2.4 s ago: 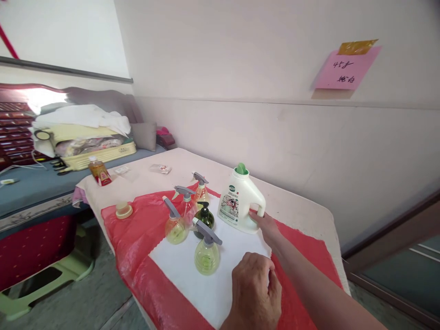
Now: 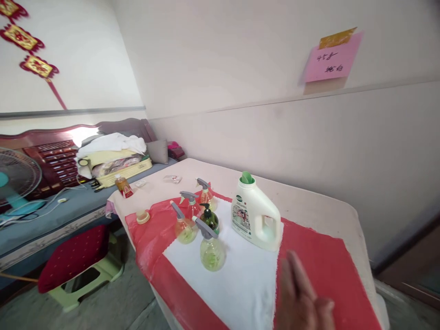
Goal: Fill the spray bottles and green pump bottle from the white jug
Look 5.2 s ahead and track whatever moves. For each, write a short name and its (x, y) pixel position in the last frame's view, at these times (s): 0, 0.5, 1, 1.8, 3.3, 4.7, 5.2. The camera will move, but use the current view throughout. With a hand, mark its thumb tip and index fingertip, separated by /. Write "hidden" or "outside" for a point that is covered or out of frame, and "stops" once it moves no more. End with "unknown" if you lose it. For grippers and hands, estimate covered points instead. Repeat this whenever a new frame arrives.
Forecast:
clear yellow-green ribbed spray bottle: (212, 253) (212, 253) (212, 253) (212, 253) (260, 264) (253, 271) (253, 274)
gray trigger spray head with tube: (206, 229) (206, 229) (206, 229) (206, 229) (228, 226) stops

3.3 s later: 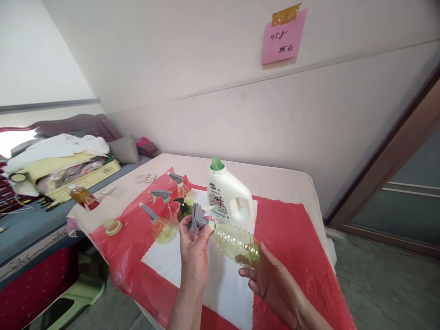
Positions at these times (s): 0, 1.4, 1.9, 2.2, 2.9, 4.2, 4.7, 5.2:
white jug with green spout: (228, 195) (228, 195) (228, 195) (228, 195) (228, 195) (228, 195) (230, 196) (291, 227)
clear yellow-green ribbed spray bottle: (237, 245) (230, 254) (231, 257) (231, 256) (227, 261) (216, 256) stops
gray trigger spray head with tube: (199, 218) (198, 216) (198, 216) (198, 217) (192, 217) (148, 227) (150, 224) (142, 232)
left hand: (207, 224)/(196, 216) (201, 220)/(206, 219) (201, 221)/(206, 219) (200, 221)/(205, 221) (191, 220)/(199, 219) (144, 226)/(155, 220) (145, 226)/(156, 220) (136, 233)/(150, 232)
right hand: (253, 241)/(242, 242) (248, 257)/(242, 246) (247, 255)/(238, 248) (244, 270)/(241, 244) (246, 269)/(235, 249) (230, 252)/(238, 233) (236, 189)/(235, 189) (298, 210)/(297, 204)

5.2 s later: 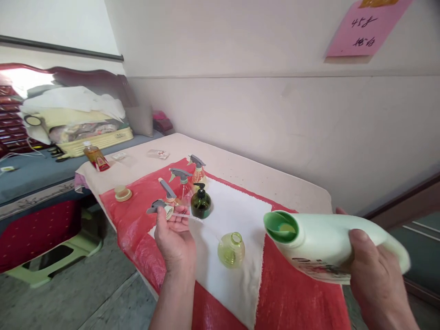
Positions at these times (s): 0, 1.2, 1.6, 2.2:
right hand: (353, 232)/(338, 222) (306, 243)/(331, 213) (302, 242)/(330, 209) (301, 248)/(332, 211)

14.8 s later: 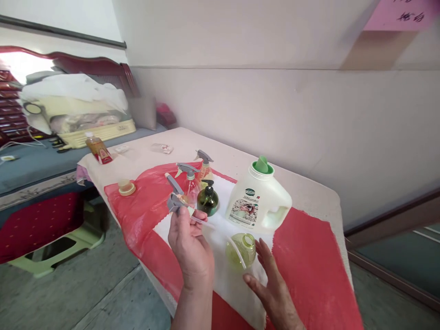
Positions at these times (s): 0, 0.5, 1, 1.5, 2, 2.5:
clear yellow-green ribbed spray bottle: (241, 250) (245, 255) (253, 254) (278, 255) (288, 272) (265, 253)
gray trigger spray head with tube: (178, 204) (188, 208) (189, 204) (220, 206) (222, 206) (203, 205)
left hand: (182, 208)/(192, 210) (216, 210)/(214, 208) (220, 211)/(217, 208) (251, 218)/(251, 215) (250, 217)/(252, 215) (229, 213)/(232, 212)
right hand: (248, 272)/(259, 243) (242, 268)/(248, 239) (250, 267)/(255, 235) (266, 270)/(274, 239) (284, 274)/(271, 239) (290, 269)/(273, 244)

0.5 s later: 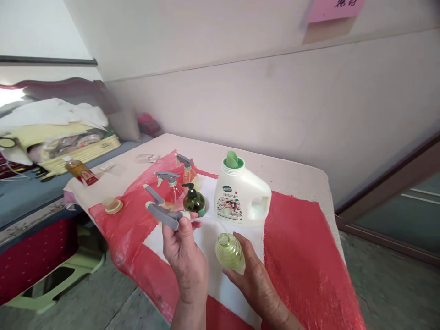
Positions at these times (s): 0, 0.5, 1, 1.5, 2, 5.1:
clear yellow-green ribbed spray bottle: (230, 253) (236, 250) (251, 249) (259, 265) (238, 249) (282, 193)
gray trigger spray head with tube: (168, 216) (168, 212) (203, 208) (205, 207) (185, 210) (291, 171)
left hand: (181, 217)/(184, 214) (187, 216)/(188, 213) (221, 217)/(225, 213) (220, 216)/(225, 213) (198, 216)/(205, 213) (225, 218)/(229, 223)
right hand: (231, 266)/(234, 236) (237, 264)/(239, 231) (248, 264)/(251, 233) (256, 267)/(247, 233) (262, 262)/(251, 238) (307, 201)/(315, 199)

